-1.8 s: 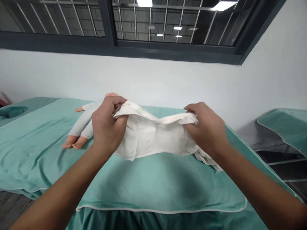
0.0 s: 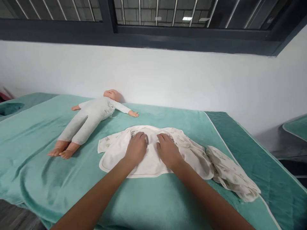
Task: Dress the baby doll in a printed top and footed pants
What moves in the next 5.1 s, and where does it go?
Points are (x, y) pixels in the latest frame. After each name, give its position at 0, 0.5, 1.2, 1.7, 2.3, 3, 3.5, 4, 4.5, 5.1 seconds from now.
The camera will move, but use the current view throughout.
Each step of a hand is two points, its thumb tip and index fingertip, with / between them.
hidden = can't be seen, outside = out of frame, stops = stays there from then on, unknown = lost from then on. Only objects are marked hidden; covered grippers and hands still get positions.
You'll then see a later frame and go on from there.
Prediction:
white printed baby top: (152, 152) (154, 141) (155, 138) (154, 137) (156, 138) (158, 137) (157, 137) (155, 138) stops
left hand: (144, 141)/(147, 139) (146, 123)/(141, 115) (149, 122)/(143, 117) (148, 126)/(142, 121) (145, 134)/(143, 127) (145, 133)/(144, 128) (145, 133)/(145, 128) (144, 133)/(144, 130) (143, 134)/(145, 131) (143, 133)/(144, 128)
right hand: (160, 142)/(156, 138) (161, 128)/(168, 118) (163, 123)/(169, 118) (158, 127)/(163, 122) (174, 131)/(173, 128) (211, 127)/(211, 119) (188, 132)/(191, 130) (146, 131)/(150, 125) (167, 132)/(166, 125) (176, 124)/(176, 117)

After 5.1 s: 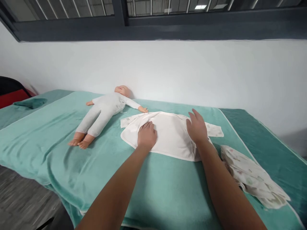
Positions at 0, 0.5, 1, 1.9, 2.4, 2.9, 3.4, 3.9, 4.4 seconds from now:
white printed baby top: (169, 134) (169, 134) (169, 134) (169, 134) (169, 134) (169, 134) (134, 131) (153, 135) (152, 135)
baby doll: (108, 105) (108, 105) (108, 105) (110, 105) (158, 115) (171, 125) (170, 131) (177, 132) (177, 131)
left hand: (153, 129)/(154, 124) (152, 129)/(155, 125) (139, 135)/(141, 129) (101, 102)/(107, 107) (149, 112)/(152, 114) (159, 124)/(162, 128) (149, 122)/(152, 123) (137, 116)/(138, 118) (135, 114)/(136, 117)
right hand: (188, 120)/(188, 113) (180, 127)/(184, 120) (183, 146)/(188, 136) unknown

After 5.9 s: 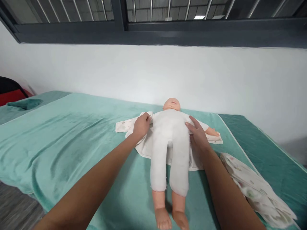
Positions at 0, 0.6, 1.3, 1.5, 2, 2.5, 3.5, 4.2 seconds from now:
white printed baby top: (146, 139) (142, 120) (145, 120) (154, 120) (157, 129) (156, 132) stops
baby doll: (170, 133) (162, 133) (164, 136) (166, 140) (162, 139) stops
left hand: (150, 117)/(149, 121) (140, 126)/(138, 122) (166, 121)/(164, 122) (172, 137)/(171, 138) (140, 145)/(143, 139) (137, 154)/(140, 150) (130, 147)/(132, 143) (115, 128)/(120, 119)
right hand: (184, 121)/(188, 115) (176, 127)/(179, 117) (176, 127)/(179, 117) (176, 127)/(179, 118) (176, 127)/(179, 119) (176, 127)/(179, 119) (176, 127)/(178, 120) (178, 127)/(178, 123)

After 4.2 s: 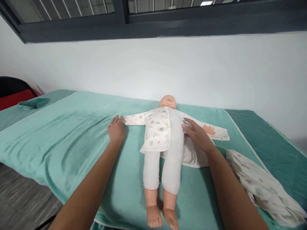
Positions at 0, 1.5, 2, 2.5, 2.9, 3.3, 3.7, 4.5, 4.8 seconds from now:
white printed baby top: (158, 129) (189, 143) (199, 135) (186, 127) (174, 128) (171, 126) (167, 126) (166, 129) (164, 127)
left hand: (119, 125)/(123, 116) (188, 117)/(192, 115) (186, 124)/(185, 123) (184, 114)/(184, 111) (178, 118)/(187, 117) (169, 109)/(175, 111) (161, 108)/(166, 107) (166, 104)/(169, 101) (142, 145)/(143, 133)
right hand: (182, 124)/(182, 120) (208, 123)/(207, 132) (227, 115)/(231, 126) (187, 128)/(183, 114) (176, 139)/(174, 118) (173, 146)/(175, 120) (187, 141)/(181, 137) (179, 158)/(179, 150) (183, 149)/(180, 147)

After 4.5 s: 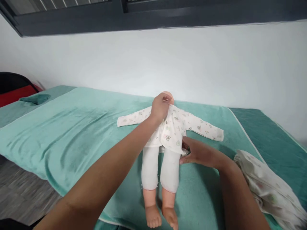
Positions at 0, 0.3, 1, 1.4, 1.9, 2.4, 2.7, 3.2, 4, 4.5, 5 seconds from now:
white printed baby top: (166, 128) (163, 126) (163, 130) (160, 128) (161, 126) (160, 128) (161, 130) (164, 130) (170, 125) stops
baby doll: (164, 135) (164, 135) (164, 135) (164, 135) (164, 135) (164, 135) (164, 135) (164, 135) (167, 133) (169, 123) (169, 123)
left hand: (167, 102)/(170, 99) (141, 144)/(142, 132) (137, 148)/(139, 139) (146, 144)/(151, 140) (148, 146)/(151, 143) (149, 147)/(150, 147) (143, 140)/(142, 147) (142, 131)/(142, 132) (156, 119)/(158, 117) (150, 141)/(151, 132) (153, 133)/(153, 128)
right hand: (179, 159)/(179, 150) (183, 149)/(180, 147) (194, 158)/(195, 149) (173, 152)/(171, 139) (160, 106)/(163, 100) (164, 111)/(164, 104) (161, 122)/(164, 116) (177, 131)/(175, 125) (187, 127)/(186, 128) (214, 165)/(212, 157) (194, 142)/(191, 141)

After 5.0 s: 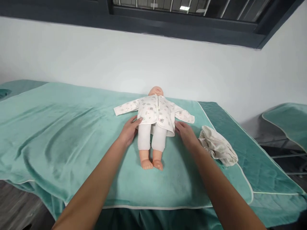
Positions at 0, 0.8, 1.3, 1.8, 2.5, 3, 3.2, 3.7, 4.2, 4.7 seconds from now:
white printed baby top: (156, 112) (156, 112) (156, 104) (156, 107) (156, 105) (156, 105) (156, 105) (156, 105) (156, 105) hidden
printed footed pants: (218, 146) (218, 146) (218, 146) (218, 146) (218, 146) (217, 138) (213, 140) (165, 131) hidden (125, 144)
left hand: (143, 117)/(142, 116) (131, 105)/(130, 107) (123, 103)/(120, 103) unknown
right hand: (174, 121)/(172, 123) (175, 111)/(173, 113) (191, 110)/(193, 108) (193, 109)/(196, 105) (181, 112)/(184, 108) (212, 145)/(215, 141) (211, 136)/(212, 137) (172, 97)/(176, 100) unknown

